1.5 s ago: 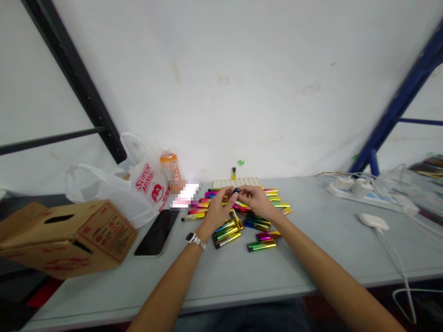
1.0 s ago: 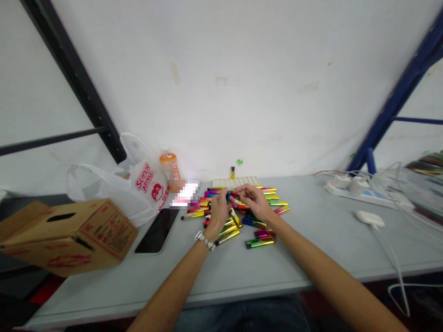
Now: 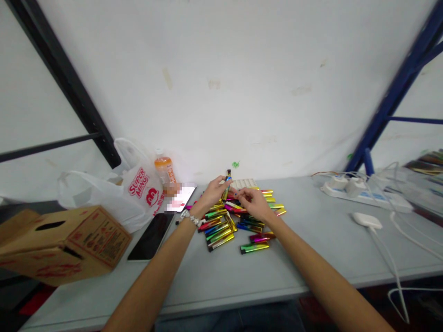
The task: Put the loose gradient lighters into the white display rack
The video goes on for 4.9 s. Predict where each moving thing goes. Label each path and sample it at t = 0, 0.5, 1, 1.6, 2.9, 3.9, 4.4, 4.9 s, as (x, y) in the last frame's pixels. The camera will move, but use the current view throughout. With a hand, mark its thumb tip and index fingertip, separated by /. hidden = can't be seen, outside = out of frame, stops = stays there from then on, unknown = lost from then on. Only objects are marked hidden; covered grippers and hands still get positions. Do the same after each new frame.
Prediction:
blue-gold gradient lighter: (227, 184) (232, 179) stops
red-gold gradient lighter: hidden hidden hidden hidden (222, 199) (225, 202) (233, 196) (241, 177)
left hand: (235, 181)/(233, 184) (235, 175)/(239, 173) (236, 172)/(237, 173) (230, 174)/(236, 167) (228, 195)/(225, 207) (231, 197)/(227, 210) (234, 200)/(237, 191) (232, 205)/(233, 200)
right hand: (238, 199)/(236, 202) (242, 195)/(243, 199) (242, 196)/(242, 202) (243, 197)/(242, 200) (234, 197)/(236, 205) (231, 200)/(233, 207) (230, 197)/(231, 201) (243, 174)/(245, 174)

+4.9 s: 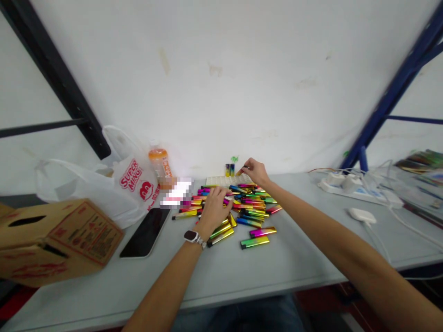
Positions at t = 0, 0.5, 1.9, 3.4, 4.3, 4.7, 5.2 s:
blue-gold gradient lighter: hidden hidden (227, 194) (246, 178) (242, 169) stops
left hand: (233, 199)/(233, 194) (231, 198)/(233, 197) (234, 188)/(233, 197) (232, 194)/(233, 191) (238, 204)/(237, 202) (230, 186)/(231, 188) (230, 190)/(226, 203)
right hand: (243, 168)/(245, 168) (238, 167)/(237, 168) (241, 190)/(240, 196) (249, 173)/(251, 171) (244, 168)/(241, 164) (243, 176)/(241, 175) (236, 191)/(236, 198)

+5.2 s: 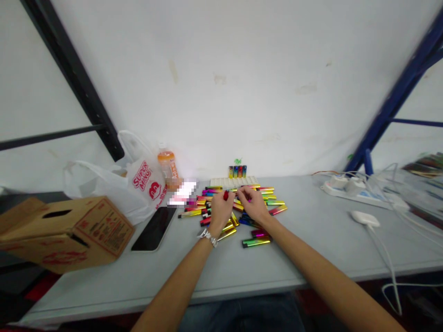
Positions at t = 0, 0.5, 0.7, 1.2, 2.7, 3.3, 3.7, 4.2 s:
red-gold gradient lighter: (226, 196) (225, 196) (228, 196) (239, 190) (249, 171) stops
left hand: (232, 191)/(228, 203) (232, 190)/(229, 203) (234, 191)/(233, 203) (240, 195)/(242, 187) (237, 209)/(240, 207) (240, 193)/(239, 191) (235, 187)/(234, 190) (230, 186)/(228, 203)
right hand: (238, 192)/(237, 199) (237, 193)/(238, 202) (236, 193)/(237, 199) (240, 189)/(242, 190) (248, 174)/(248, 165) (239, 188)/(237, 190) (237, 191)/(239, 202) (242, 187)/(241, 201)

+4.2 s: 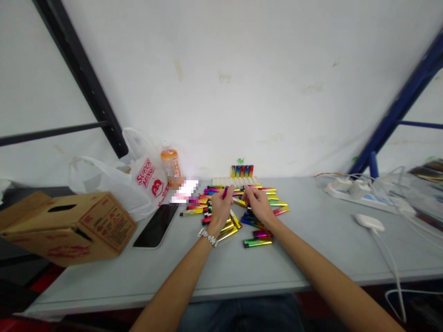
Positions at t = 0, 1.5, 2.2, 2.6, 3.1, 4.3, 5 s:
magenta-gold gradient lighter: (226, 193) (240, 193) (260, 169) (257, 170) stops
gold gradient lighter: hidden hidden hidden hidden (243, 187) hidden (225, 195)
left hand: (233, 185)/(230, 202) (239, 191)/(246, 195) (243, 204)/(246, 203) (238, 204)/(245, 203) (244, 192)/(245, 188) unknown
right hand: (245, 186)/(243, 201) (239, 191)/(245, 195) (261, 168)/(263, 168) (258, 169)/(254, 170) (254, 175)/(255, 163) (240, 189)/(240, 201) (236, 192)/(235, 203)

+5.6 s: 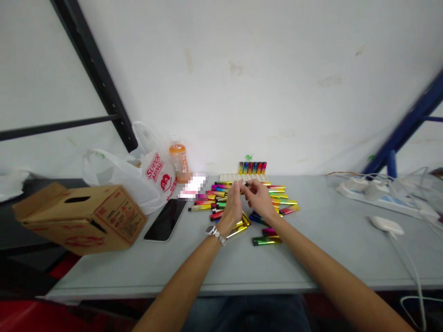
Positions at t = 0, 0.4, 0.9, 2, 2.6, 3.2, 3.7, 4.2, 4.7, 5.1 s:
gold gradient lighter: (243, 186) (238, 170) stops
magenta-gold gradient lighter: hidden hidden hidden (241, 192) (244, 182) (237, 190) (236, 190) (238, 190) (241, 182) (232, 168)
left hand: (238, 183)/(249, 187) (232, 191)/(232, 192) (233, 199)/(233, 198) (236, 199)/(236, 197) (250, 180)/(249, 181) (244, 183)/(239, 197) (243, 183)/(238, 198) (245, 184)/(240, 197) (234, 184)/(236, 186) (234, 202)/(233, 203)
right hand: (240, 185)/(243, 190) (241, 168)/(242, 167) (238, 167)/(235, 167) (243, 194)/(243, 190) (243, 187)/(240, 190) (252, 184)/(251, 196) (251, 187)/(251, 199) (249, 187)/(248, 195) (241, 183)/(243, 180) (233, 167)/(232, 166)

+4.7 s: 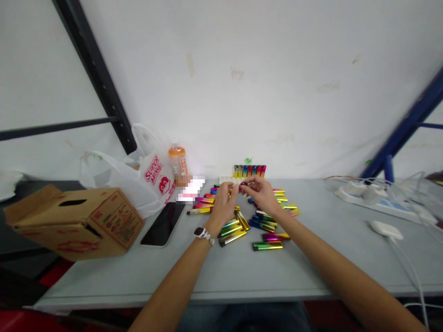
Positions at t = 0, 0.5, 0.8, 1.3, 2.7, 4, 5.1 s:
magenta-gold gradient lighter: (241, 185) (231, 171) (231, 174) (230, 172) (233, 171) (233, 171) hidden
magenta-gold gradient lighter: hidden hidden hidden hidden (234, 185) (244, 190) (226, 172)
left hand: (234, 187)/(236, 189) (234, 205)/(232, 207) (234, 206)/(232, 206) (233, 204)/(232, 205) (241, 181)/(241, 187) (242, 186)/(244, 200) (230, 203)/(229, 205)
right hand: (241, 186)/(243, 183) (233, 170)/(231, 169) (233, 170)/(232, 170) (233, 174)/(229, 166) (250, 186)/(250, 193) (241, 190)/(242, 190) (226, 169)/(226, 169)

